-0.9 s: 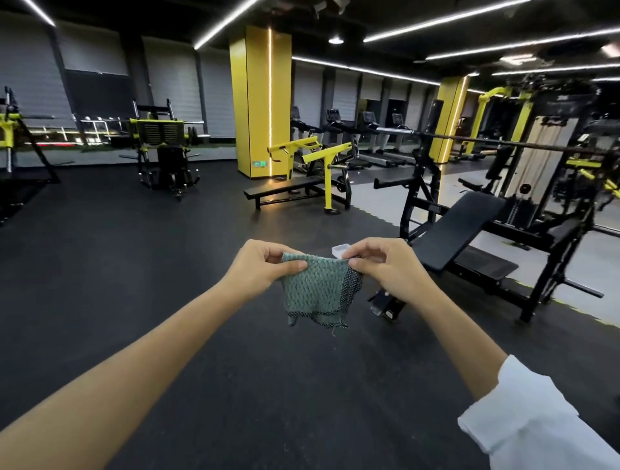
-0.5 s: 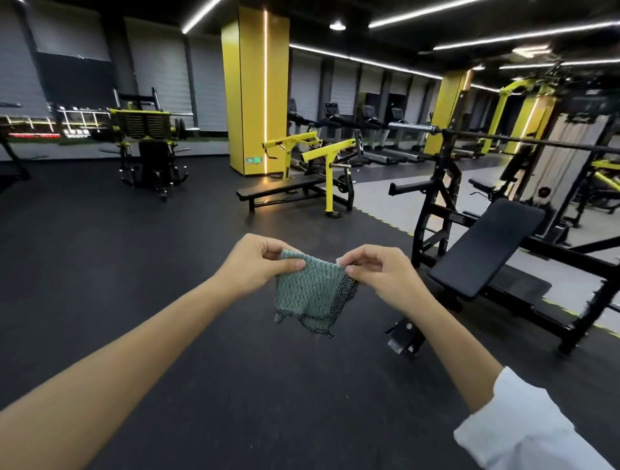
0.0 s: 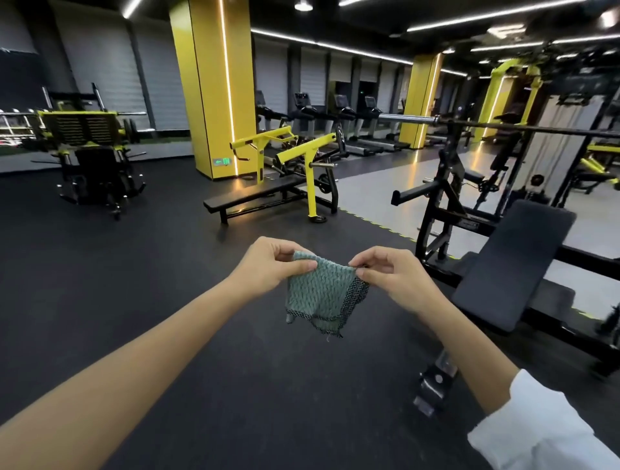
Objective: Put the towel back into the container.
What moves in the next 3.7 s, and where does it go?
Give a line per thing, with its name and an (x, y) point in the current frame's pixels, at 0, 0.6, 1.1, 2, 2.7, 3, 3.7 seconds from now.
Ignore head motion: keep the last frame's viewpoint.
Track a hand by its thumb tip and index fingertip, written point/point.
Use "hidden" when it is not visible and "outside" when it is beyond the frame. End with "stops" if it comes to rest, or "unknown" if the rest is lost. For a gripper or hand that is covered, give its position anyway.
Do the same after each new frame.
green knitted towel: (324, 293) (313, 189) (315, 169) (344, 188) (338, 254) (335, 272) (334, 284)
left hand: (312, 265)/(316, 260) (308, 178)/(310, 176) (312, 162)/(314, 160) (342, 187)/(344, 186) (338, 252)/(340, 251) (334, 270)/(336, 268) (335, 280)/(338, 279)
right hand: (355, 272)/(351, 268) (329, 183)/(326, 180) (326, 166)/(324, 163) (351, 189)/(349, 185) (345, 255)/(344, 252) (340, 274)/(339, 271) (342, 284)/(342, 283)

